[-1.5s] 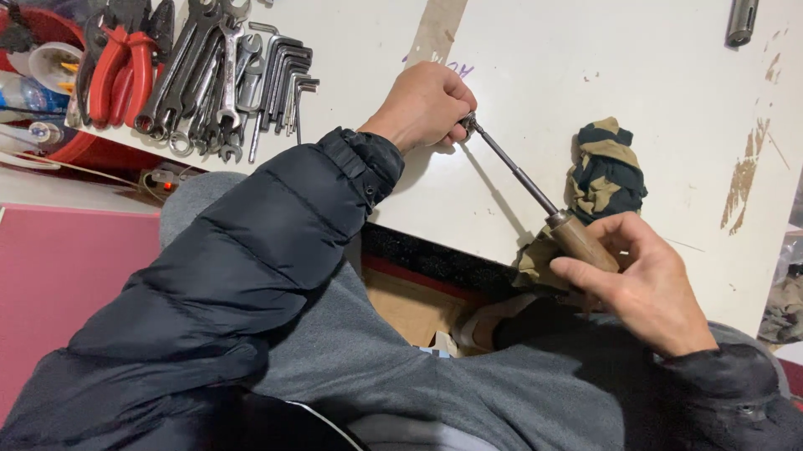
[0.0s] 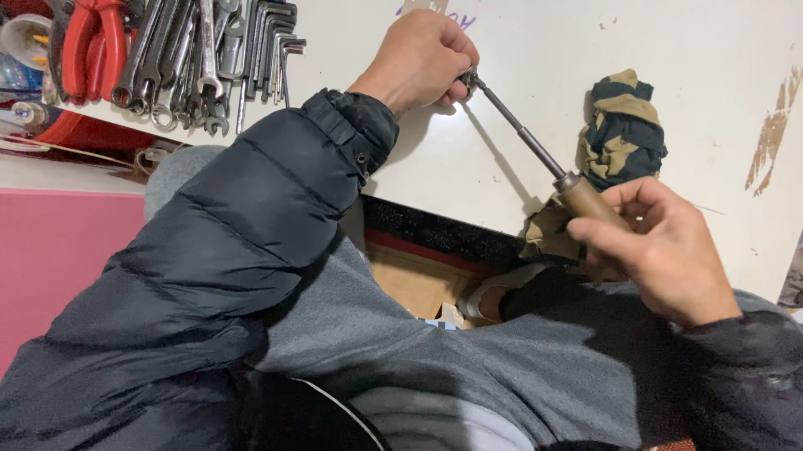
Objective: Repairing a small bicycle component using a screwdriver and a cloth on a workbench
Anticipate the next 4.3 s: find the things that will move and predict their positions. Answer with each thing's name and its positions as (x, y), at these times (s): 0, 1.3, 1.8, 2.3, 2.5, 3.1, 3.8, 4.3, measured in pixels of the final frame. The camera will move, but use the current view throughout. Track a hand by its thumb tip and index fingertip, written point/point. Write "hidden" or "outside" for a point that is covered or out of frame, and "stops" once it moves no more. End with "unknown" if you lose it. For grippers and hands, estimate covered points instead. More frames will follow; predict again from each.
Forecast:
right hand: (573, 228)/(600, 210) (566, 225)/(603, 213) (571, 223)/(598, 216) (575, 220)/(592, 219) (588, 203)/(585, 239) (563, 224)/(589, 209) (586, 207)/(589, 228) (587, 207)/(584, 220)

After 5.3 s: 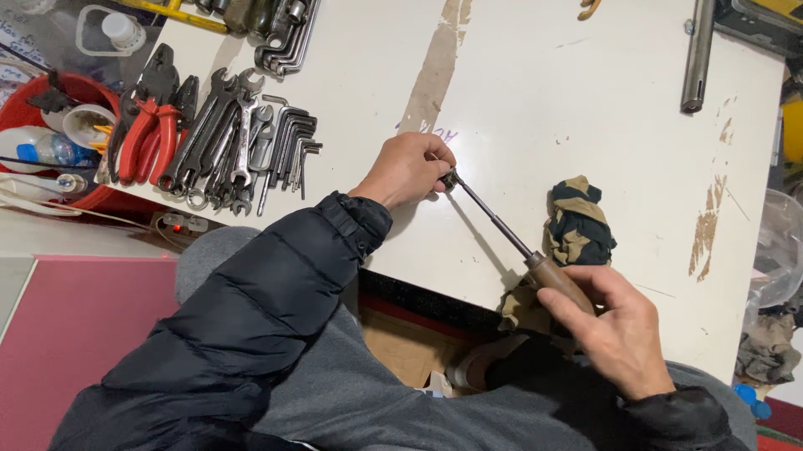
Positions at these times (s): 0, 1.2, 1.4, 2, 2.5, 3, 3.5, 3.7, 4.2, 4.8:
left hand: (447, 164)/(453, 170) (449, 162)/(457, 170) (448, 162)/(456, 169) (447, 164)/(457, 169) (447, 163)/(456, 169) (448, 163)/(457, 169) (446, 162)/(454, 169) (445, 164)/(455, 169) (447, 193)/(460, 173) (453, 188)/(458, 172)
right hand: (545, 296)/(553, 279) (567, 281)/(550, 268) (557, 285)/(549, 273) (538, 303)/(558, 281) (540, 301)/(559, 275) (540, 301)/(559, 276) (550, 293)/(545, 269) stops

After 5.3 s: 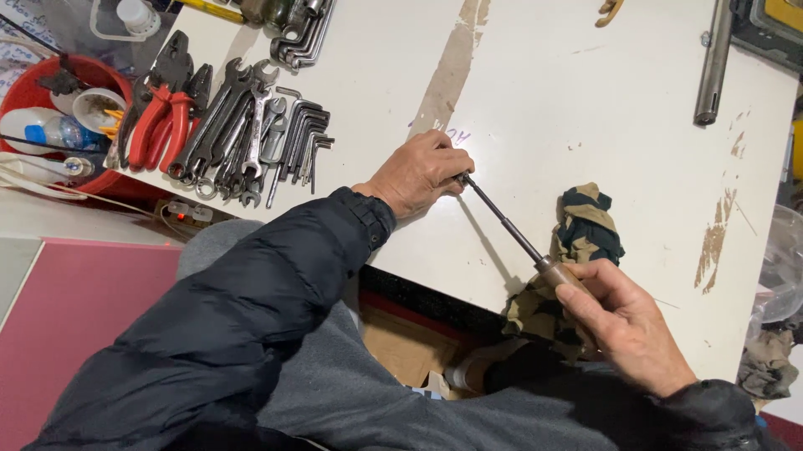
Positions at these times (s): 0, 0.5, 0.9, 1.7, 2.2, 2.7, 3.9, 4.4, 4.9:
wooden-handled screwdriver: (537, 257) (565, 257) (670, 213) (644, 214) (625, 211) stops
gold bicycle brake lever: (459, 179) (461, 165) (450, 151) (464, 178) (473, 170) (510, 161) (512, 183) (515, 192) (511, 192)
tan and black cloth: (578, 247) (578, 247) (578, 247) (578, 247) (553, 280) (498, 229) (483, 232) (488, 235) (480, 239)
left hand: (458, 188)/(466, 174) (459, 175)/(459, 171) (467, 106)/(462, 127) (485, 154)/(477, 127) (484, 141)/(482, 121) (518, 181)/(521, 121) (517, 205)/(534, 147) (510, 210)/(533, 165) (515, 214)/(533, 174)
right hand: (561, 291)/(555, 286) (585, 289)/(569, 272) (674, 244)/(693, 226) (654, 232)/(685, 214) (575, 249)/(586, 220) (525, 193)/(546, 179) (541, 186)/(545, 172) (552, 187)/(553, 177) (536, 200)/(540, 184)

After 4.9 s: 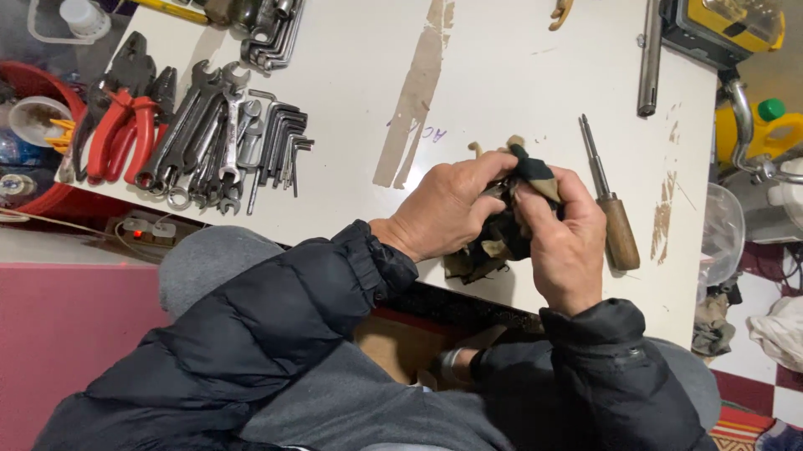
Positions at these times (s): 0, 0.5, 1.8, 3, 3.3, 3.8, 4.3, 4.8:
gold bicycle brake lever: (497, 183) (502, 188) (478, 199) (456, 222) (460, 229) (465, 211) (466, 203) (464, 227)
tan and black cloth: (507, 215) (514, 221) (514, 233) (502, 239) (506, 243) (519, 232) (477, 242) (500, 195)
left hand: (501, 204)/(517, 165) (514, 198)/(526, 170) (509, 152)/(516, 175) (504, 172)/(493, 198) (509, 180)/(498, 205) (504, 161)/(503, 186) (477, 150)/(489, 175) (487, 173)/(491, 181)
right hand: (522, 189)/(525, 173) (534, 193)/(540, 176) (563, 187)/(567, 171) (519, 207)/(529, 196) (531, 200)/(534, 192) (556, 181)/(566, 171) (481, 245)/(486, 218) (516, 189)/(508, 188)

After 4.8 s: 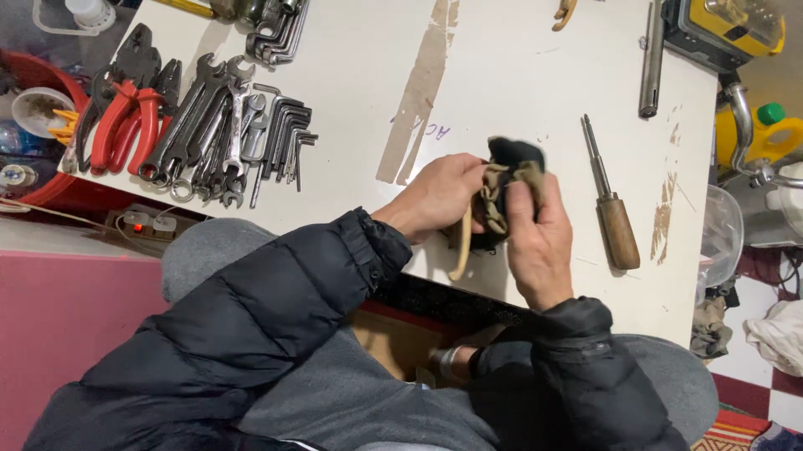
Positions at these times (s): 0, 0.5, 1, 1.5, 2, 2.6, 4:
gold bicycle brake lever: (467, 220) (461, 234) (469, 209) (490, 183) (510, 213) (487, 195) (504, 196)
tan and black cloth: (504, 188) (502, 205) (507, 211) (497, 221) (490, 242) (504, 229) (543, 212)
left hand: (491, 166)/(494, 175) (492, 171)/(490, 185) (494, 163)/(498, 174) (499, 144)/(510, 142) (535, 185)/(523, 196) (503, 212)/(494, 172) (505, 218)/(507, 213)
right hand: (521, 182)/(513, 181) (515, 187)/(513, 186) (519, 205)/(525, 184) (523, 208)/(513, 198) (489, 232)/(503, 228) (487, 233)/(497, 223) (561, 211)/(563, 204)

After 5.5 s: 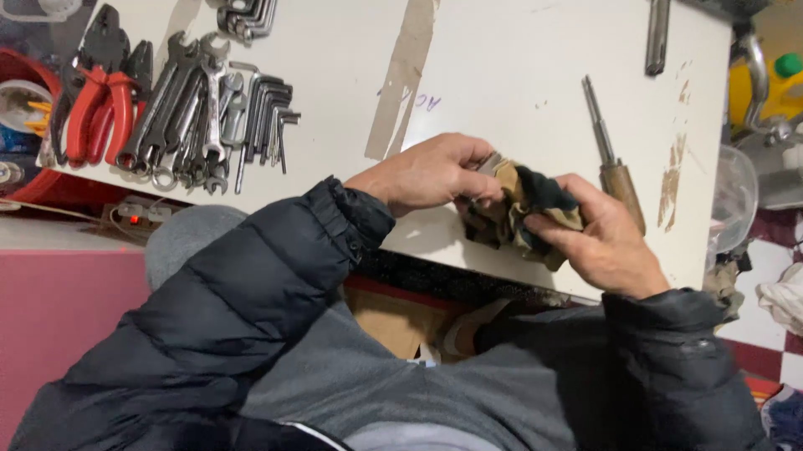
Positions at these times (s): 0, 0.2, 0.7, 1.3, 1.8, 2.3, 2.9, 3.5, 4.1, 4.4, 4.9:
gold bicycle brake lever: (487, 169) (489, 179) (489, 166) (530, 177) (496, 167) (507, 178) (504, 199) (513, 144) (488, 203) (491, 224) (502, 222)
tan and black cloth: (522, 208) (515, 204) (528, 201) (565, 183) (547, 208) (562, 205) (550, 211) (505, 186) (517, 185) (535, 184) (547, 182)
left hand: (502, 192)/(492, 191) (495, 197)/(491, 198) (503, 184)/(512, 185) (528, 187)/(538, 180) (496, 154)/(497, 178) (504, 165)/(514, 188) (497, 198)/(489, 206) (493, 158)/(497, 184) (496, 176)/(503, 196) (504, 195)/(499, 212) (510, 198)/(504, 214)
right hand: (533, 221)/(534, 198) (522, 210)/(526, 183) (537, 226)/(545, 183) (579, 155)/(594, 132) (561, 203)/(553, 167) (581, 186)/(580, 162) (562, 175)/(554, 167) (503, 193)/(518, 147) (507, 171)/(534, 137) (542, 155)/(575, 132) (548, 155)/(580, 131)

